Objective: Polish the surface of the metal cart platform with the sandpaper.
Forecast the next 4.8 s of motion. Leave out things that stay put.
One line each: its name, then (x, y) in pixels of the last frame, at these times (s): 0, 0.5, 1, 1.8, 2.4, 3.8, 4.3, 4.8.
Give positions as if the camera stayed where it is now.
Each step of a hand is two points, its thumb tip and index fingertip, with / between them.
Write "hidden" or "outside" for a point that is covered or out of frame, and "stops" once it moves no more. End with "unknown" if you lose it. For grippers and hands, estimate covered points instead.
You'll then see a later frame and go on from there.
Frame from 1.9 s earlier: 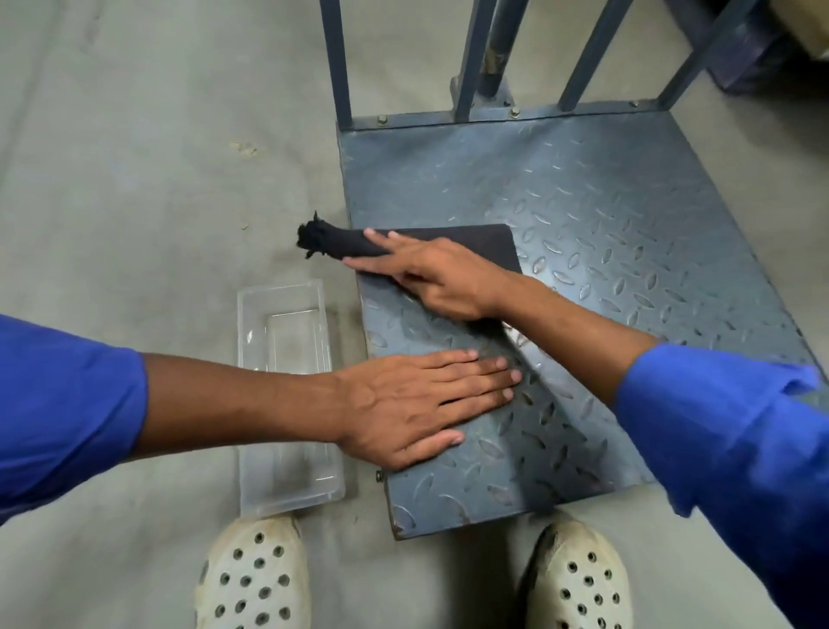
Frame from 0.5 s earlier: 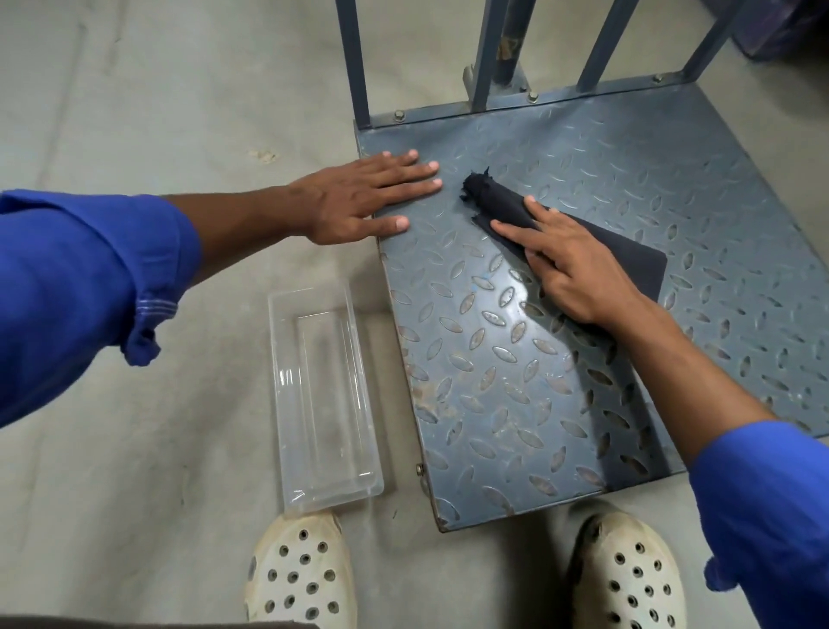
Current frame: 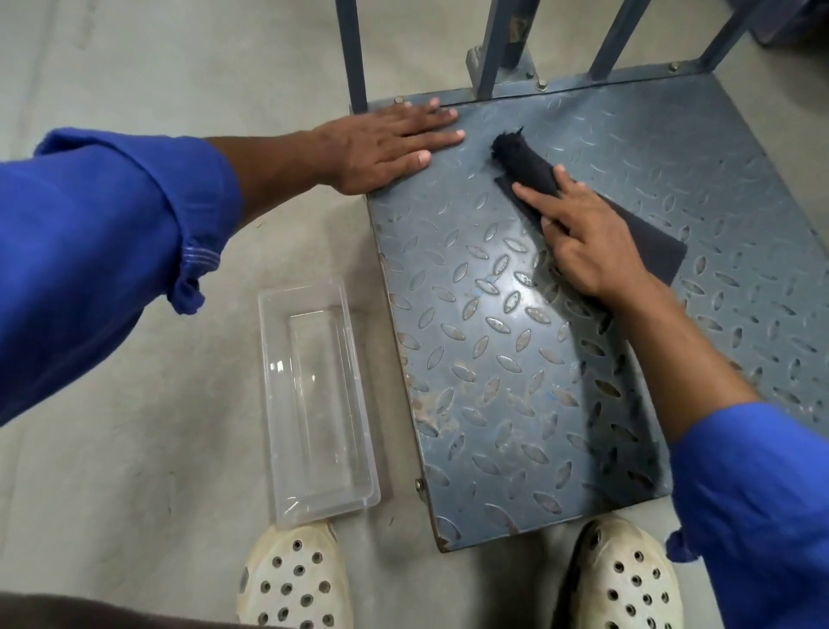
black folded sandpaper sheet: (589, 218) (550, 248) (495, 276) (482, 321) (510, 357) (476, 448) (577, 368) (591, 340)
left hand: (433, 156)/(466, 126) (436, 162)/(462, 128) (436, 184)/(472, 152) (434, 248)/(476, 213) (450, 287)/(485, 242) (497, 335)/(530, 291) (498, 287)/(527, 252) (496, 268)/(514, 241)
right hand: (547, 218)/(516, 175) (509, 254)/(474, 209) (460, 294)/(413, 259) (456, 349)/(400, 324) (479, 383)/(422, 355) (520, 479)/(439, 452) (546, 385)/(517, 332) (561, 345)/(555, 292)

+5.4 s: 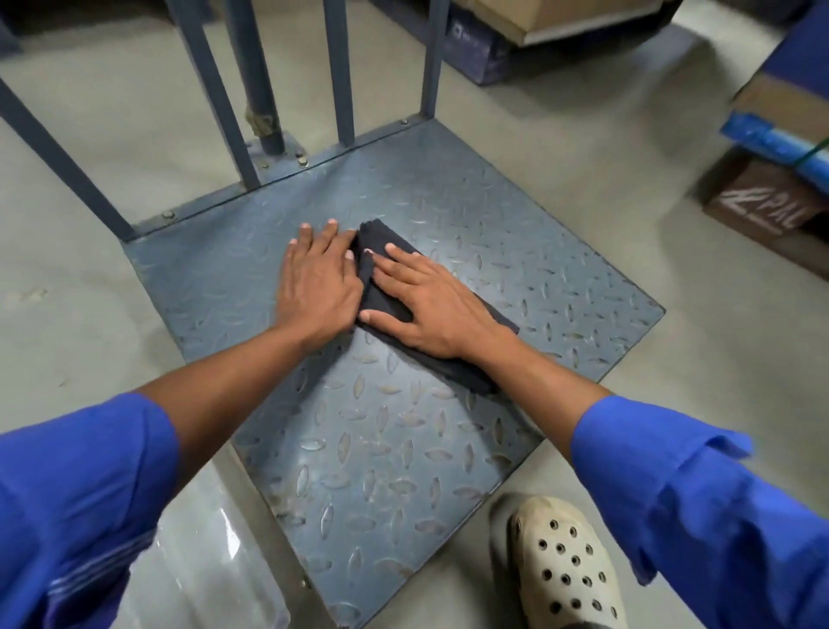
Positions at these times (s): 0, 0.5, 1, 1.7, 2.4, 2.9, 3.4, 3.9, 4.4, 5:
black folded sandpaper sheet: (425, 306) (422, 248) (427, 205) (427, 188) (456, 185) (442, 163) (522, 230) (457, 166) (507, 207) (489, 194)
left hand: (347, 247)/(346, 223) (365, 227)/(354, 193) (370, 193)/(355, 158) (370, 188)/(355, 155) (372, 189)/(354, 155) (394, 175)/(379, 145) (429, 203)/(416, 170) (441, 202)/(424, 170) (443, 199)/(425, 166) (449, 207)/(436, 172)
right hand: (367, 307)/(374, 262) (380, 219)/(381, 206) (393, 175)/(399, 163) (387, 157)/(398, 136) (422, 153)/(438, 131) (422, 123)/(438, 122) (500, 190)/(518, 178) (440, 129)/(449, 129) (490, 168)/(494, 180) (470, 154)/(479, 159)

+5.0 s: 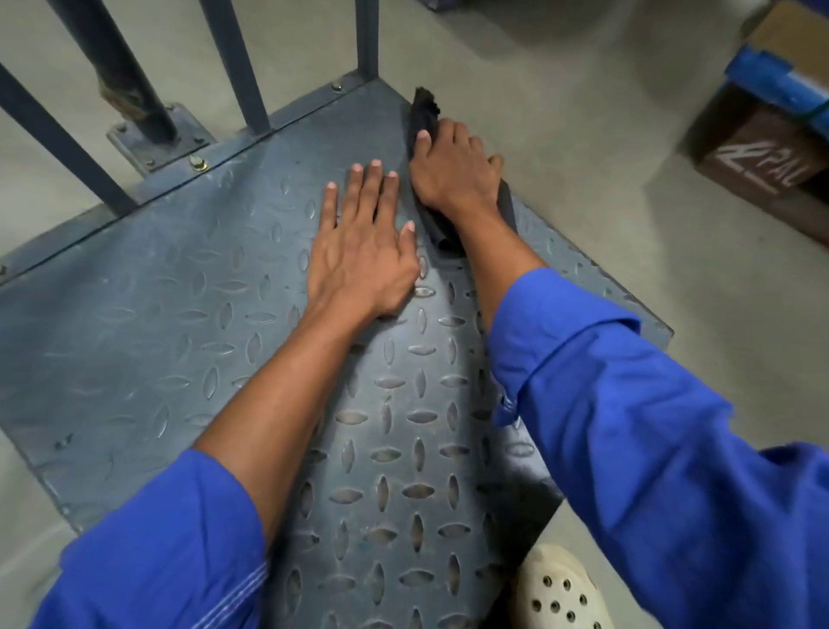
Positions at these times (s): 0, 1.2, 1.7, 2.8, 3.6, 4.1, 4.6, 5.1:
black folded sandpaper sheet: (456, 179) (492, 222) (485, 217) (517, 235) (494, 211) (592, 303) (534, 234) (511, 224)
left hand: (406, 215)/(384, 163) (429, 270)/(410, 214) (435, 265)/(416, 208) (447, 274)/(435, 216) (471, 319)/(462, 256) (481, 309)/(474, 248) stops
right hand: (428, 129)/(440, 132) (473, 174)/(489, 160) (445, 180)/(453, 140) (463, 235)/(445, 191) (441, 197)/(427, 155) (546, 275)/(528, 230) (484, 203)/(473, 161) (464, 176)/(464, 142)

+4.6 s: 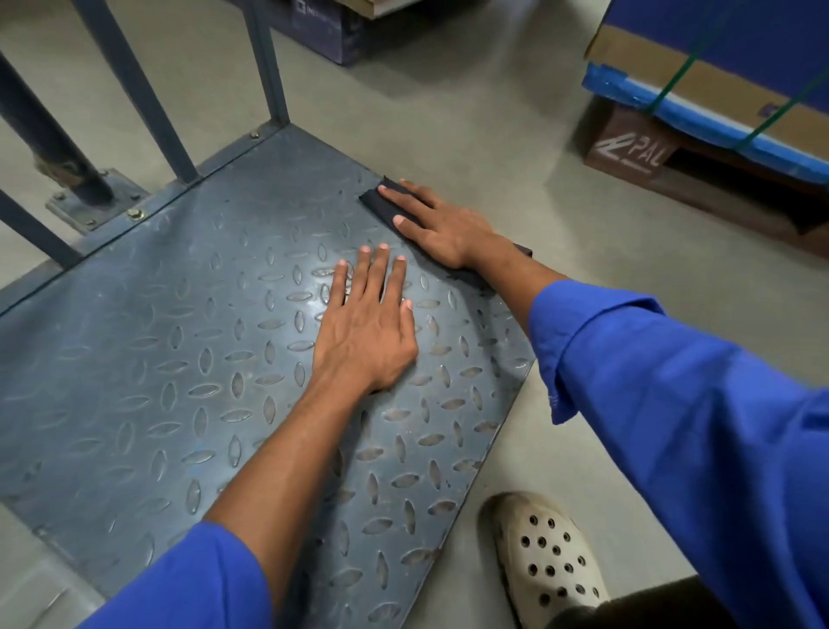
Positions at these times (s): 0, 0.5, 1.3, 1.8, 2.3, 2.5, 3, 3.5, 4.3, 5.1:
black folded sandpaper sheet: (440, 230) (423, 225) (508, 283) (515, 298) (520, 303) (520, 295) (535, 304) (514, 360) (433, 483) (432, 495)
left hand: (407, 294)/(394, 246) (407, 293)/(395, 248) (417, 313)/(397, 265) (451, 330)/(432, 279) (458, 340)/(443, 288) (457, 341)/(444, 290) (460, 344)/(446, 290) (416, 333)/(426, 287) (343, 407)/(365, 349) (322, 445)/(336, 375)
right hand: (392, 210)/(378, 178) (373, 191)/(370, 165) (457, 251)/(443, 223) (487, 260)/(471, 232) (501, 273)/(497, 246) (511, 255)/(510, 237) (509, 286)/(509, 259) (483, 347)/(481, 317) (390, 503)/(384, 457) (382, 502)/(386, 452)

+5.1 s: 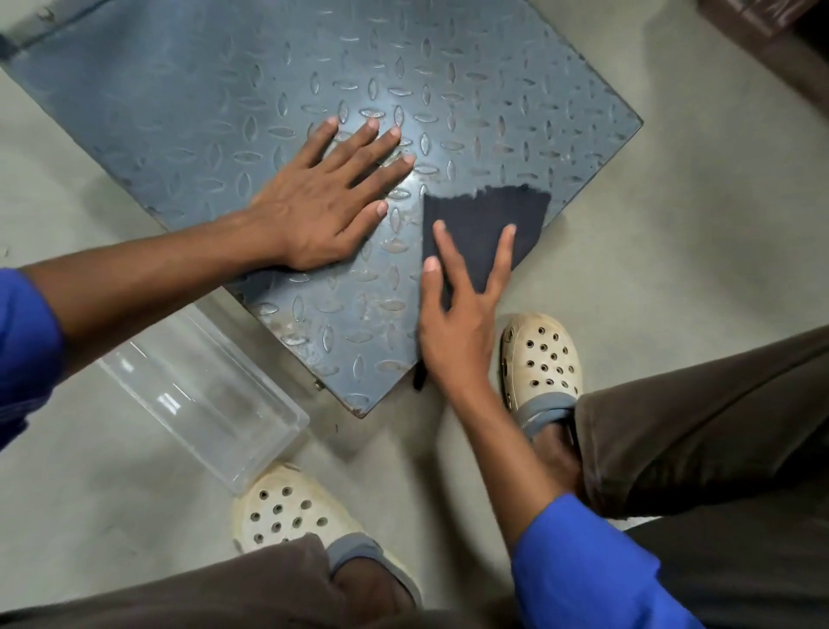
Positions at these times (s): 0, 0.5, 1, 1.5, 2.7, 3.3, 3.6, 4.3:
black folded sandpaper sheet: (474, 262) (446, 288) (366, 355) (337, 331) (338, 332) (365, 283) (367, 184) (374, 249)
left hand: (388, 199)/(407, 144) (344, 205)/(368, 155) (254, 145)/(265, 84) (221, 125)/(225, 57) (212, 125)/(209, 58) (200, 184)/(215, 131) (227, 281)/(235, 227) (232, 305)/(246, 257)
right hand: (431, 258)/(441, 221) (401, 299)/(412, 262) (322, 384)/(315, 332) (261, 316)/(234, 253) (303, 359)/(257, 319) (289, 273)/(291, 213) (288, 166)/(291, 112) (297, 234)/(295, 178)

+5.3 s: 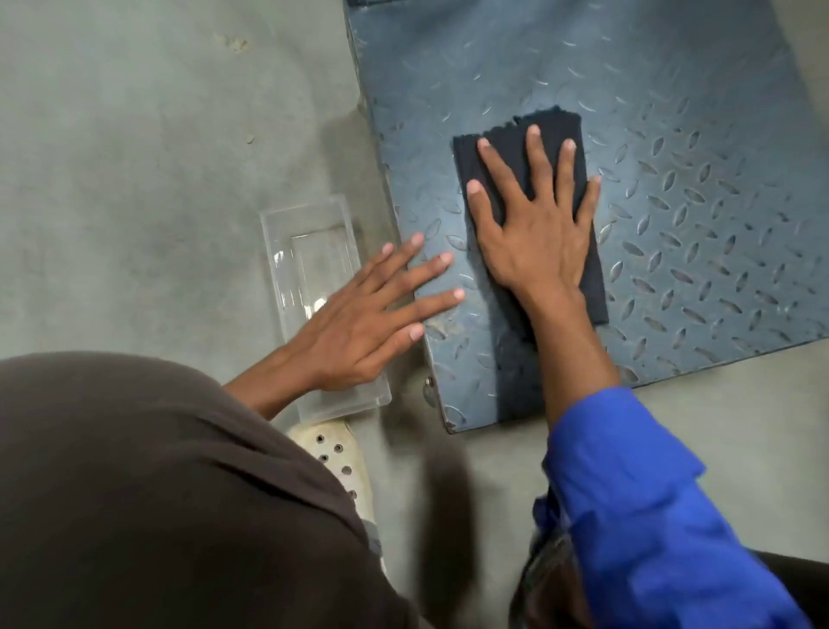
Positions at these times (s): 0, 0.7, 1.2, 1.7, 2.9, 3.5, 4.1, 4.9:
black folded sandpaper sheet: (531, 220) (434, 140) (439, 140) (436, 123) (420, 78) (420, 98) (495, 169) (467, 374)
left hand: (424, 314)/(457, 274) (450, 388)/(489, 354) (440, 364)/(475, 325) (430, 330)/(460, 296) (434, 304)/(460, 263) (432, 302)/(453, 259) (422, 281)/(438, 228) (404, 197)/(429, 157)
right hand: (479, 182)/(494, 135) (368, 160)/(353, 122) (370, 153)/(355, 100) (365, 133)/(352, 75) (352, 92)/(334, 53) (358, 120)/(340, 107) (427, 143)/(427, 95) (420, 331)/(448, 277)

